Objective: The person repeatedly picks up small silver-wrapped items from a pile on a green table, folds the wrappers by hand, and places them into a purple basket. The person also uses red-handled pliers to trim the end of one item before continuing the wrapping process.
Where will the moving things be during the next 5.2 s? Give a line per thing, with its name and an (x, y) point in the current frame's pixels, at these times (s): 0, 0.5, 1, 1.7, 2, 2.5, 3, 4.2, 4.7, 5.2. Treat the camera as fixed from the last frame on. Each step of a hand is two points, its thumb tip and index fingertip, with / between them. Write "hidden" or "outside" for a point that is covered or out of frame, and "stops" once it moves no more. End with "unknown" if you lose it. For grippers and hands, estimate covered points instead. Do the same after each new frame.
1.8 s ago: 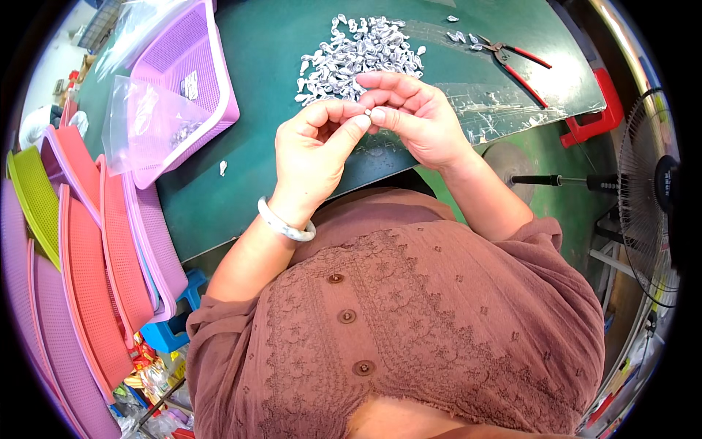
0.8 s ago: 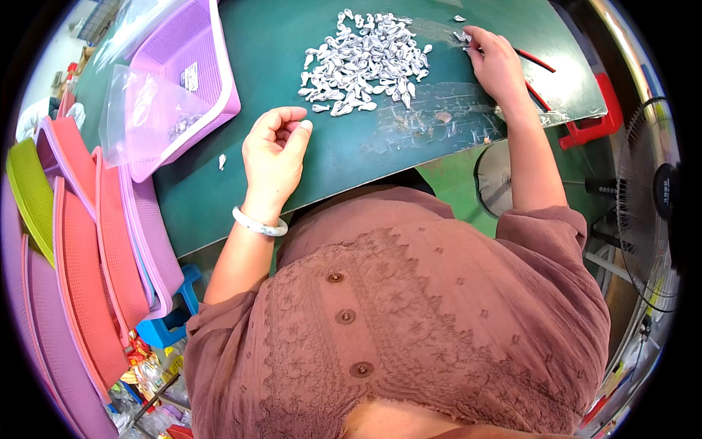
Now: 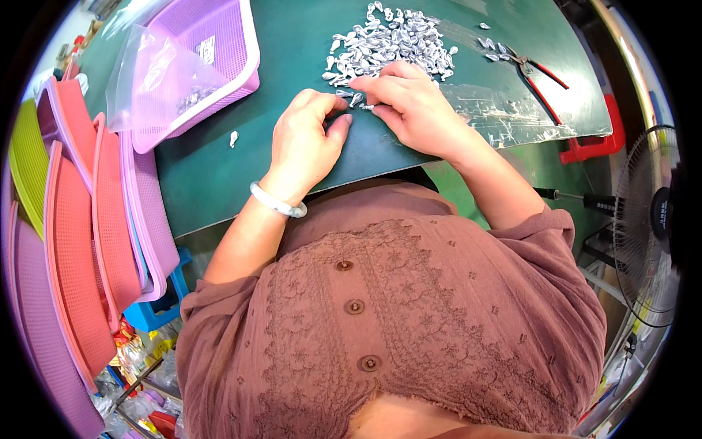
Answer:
small silver piece: (367, 108) (354, 109) (352, 114) (350, 117) (350, 116) (342, 116) (329, 118) hidden (318, 130) (324, 135)
small silver piece: hidden hidden hidden hidden hidden hidden (355, 99) (354, 112) (352, 116) (339, 116)
left hand: (343, 119)/(340, 107) (349, 116)/(346, 111) (347, 123)/(344, 117) (336, 117)/(341, 118) (335, 117)/(340, 116) (331, 113)/(344, 116) (324, 119)/(343, 115) (347, 124)/(348, 109) (351, 120)/(348, 111) (323, 107)/(334, 109)
right hand: (379, 107)/(357, 86) (363, 114)/(354, 78) (359, 121)/(349, 80) (359, 126)/(355, 71) (357, 122)/(355, 70) (357, 122)/(353, 75) (380, 94)/(371, 63) (363, 109)/(350, 74) (359, 119)/(343, 79) (352, 122)/(343, 75)

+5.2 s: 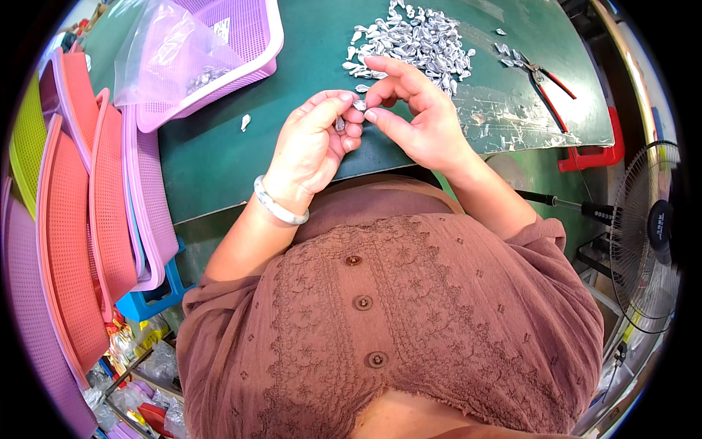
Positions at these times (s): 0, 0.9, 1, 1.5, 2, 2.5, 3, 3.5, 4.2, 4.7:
small silver piece: (360, 105) (335, 114) hidden hidden hidden hidden hidden hidden hidden hidden
small silver piece: (362, 88) (362, 88) (362, 93) (356, 101) (358, 106) (365, 103) (363, 107) (358, 108) (333, 102) hidden
handful of silver pieces: hidden (329, 121) (328, 123) (337, 134) (345, 138) (335, 134) hidden hidden (334, 126) (319, 127)
left hand: (343, 95)/(354, 99) (326, 100)/(343, 99) (329, 100)/(342, 99) (347, 103)/(357, 109) (350, 106)/(366, 110) (339, 101)/(356, 112) (351, 106)/(353, 116) (349, 107)/(355, 106) (329, 102)/(341, 100) (320, 97)/(333, 99)
right hand: (373, 113)/(369, 65) (376, 91)/(362, 64) (376, 92)/(359, 65) (369, 105)/(363, 58) (367, 115)/(363, 66) (369, 108)/(368, 60) (369, 111)/(365, 60) (368, 113)/(372, 58) (380, 95)/(371, 51) (362, 96)/(354, 61)

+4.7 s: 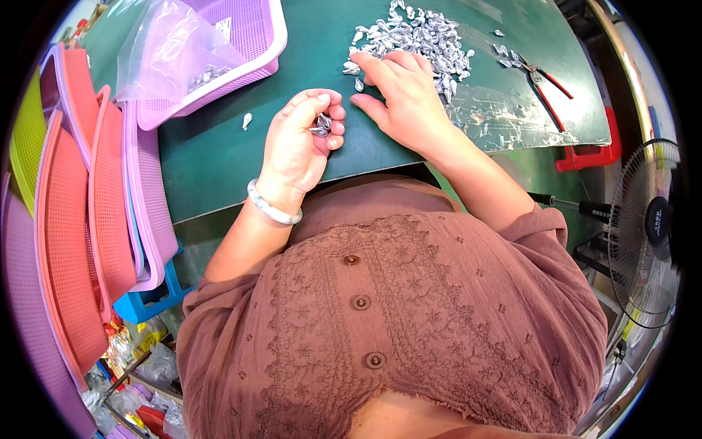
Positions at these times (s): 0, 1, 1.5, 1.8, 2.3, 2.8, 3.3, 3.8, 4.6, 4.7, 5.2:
small silver piece: (359, 85) (350, 92) (353, 94) (354, 97) (353, 99) (355, 106) (341, 108) hidden hidden hidden hidden
small silver piece: hidden hidden hidden hidden hidden hidden hidden (354, 88) (344, 95) (341, 102) (354, 103)
handful of silver pieces: (321, 125) (330, 132) (330, 136) (331, 137) (330, 138) (331, 142) (331, 138) (319, 130) (325, 136) (324, 134) (314, 121)
left hand: (323, 96)/(335, 98) (338, 98)/(343, 98) (341, 100)/(345, 101) (342, 101)/(346, 101) (341, 103)/(346, 105) (341, 105)/(348, 108) (336, 108)/(352, 108) (320, 101)/(336, 102) (333, 102)/(336, 100) (339, 103)/(337, 101) (348, 107)/(346, 102)
right hand: (364, 95)/(357, 60) (359, 92)/(353, 61) (361, 94)/(353, 66) (362, 95)/(354, 68) (362, 102)/(357, 65) (362, 110)/(356, 64) (377, 92)/(364, 53) (369, 90)/(351, 64) (359, 97)/(348, 61) (357, 102)/(346, 65) (355, 112)/(351, 63)

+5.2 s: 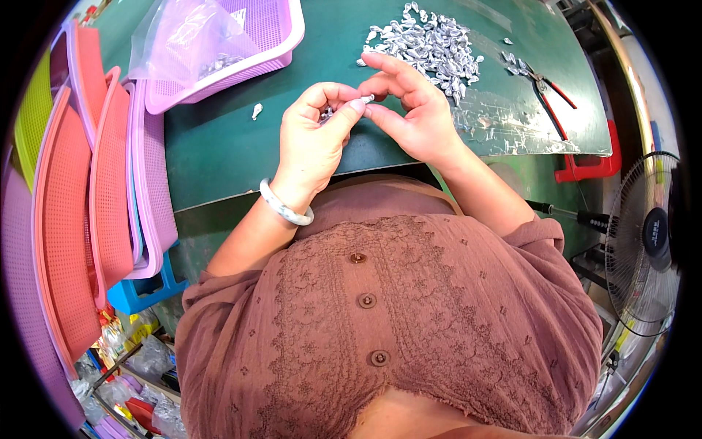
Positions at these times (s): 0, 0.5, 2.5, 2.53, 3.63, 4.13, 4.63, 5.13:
handful of silver pieces: (326, 114) hidden (327, 118) (327, 118) hidden (338, 136) stops
left hand: (360, 102)/(359, 98) (345, 97)/(351, 101) (368, 111)/(361, 101) (368, 111)/(362, 101) (345, 97)/(347, 99) (348, 98)/(362, 104) stops
right hand: (367, 108)/(366, 60) (370, 108)/(366, 60) (374, 107)/(371, 60) (374, 107)/(371, 59) (370, 97)/(351, 69) (366, 105)/(364, 56) stops

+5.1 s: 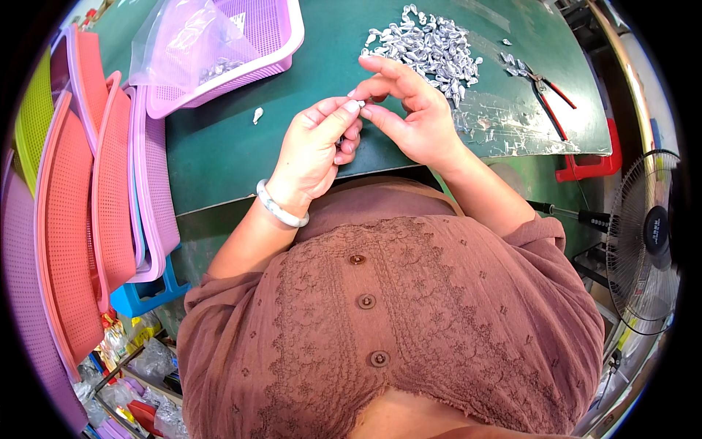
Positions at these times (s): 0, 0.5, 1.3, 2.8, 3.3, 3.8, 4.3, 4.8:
small silver piece: (360, 104) (360, 102) (361, 107) (365, 115) (368, 118) stops
left hand: (351, 103)/(357, 113) (353, 105)/(357, 112) (357, 108)/(362, 107) (361, 115)/(365, 119) (366, 117)/(367, 126) stops
right hand: (367, 109)/(365, 62) (368, 108)/(363, 62) (373, 109)/(365, 65) (384, 112)/(378, 61) stops

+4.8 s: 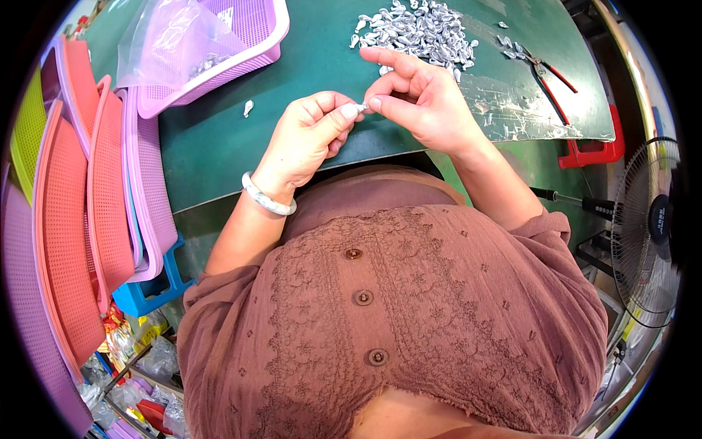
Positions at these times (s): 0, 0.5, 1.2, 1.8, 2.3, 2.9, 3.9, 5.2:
small silver piece: (361, 108) (355, 108) (356, 110) (356, 108) (352, 106) (355, 101) (350, 100) (348, 97)
left hand: (355, 103)/(360, 116) (349, 106)/(358, 118) (349, 106)/(360, 113) (349, 106)/(360, 115) (346, 105)/(358, 114) (345, 101)/(360, 108) (338, 96)/(353, 119) (355, 105)/(359, 116)
right hand: (375, 102)/(363, 57) (371, 109)/(363, 55) (370, 111)/(365, 57) (370, 111)/(366, 57) (364, 112)/(357, 61) (364, 106)/(355, 57) (360, 105)/(355, 58) (366, 106)/(362, 58)

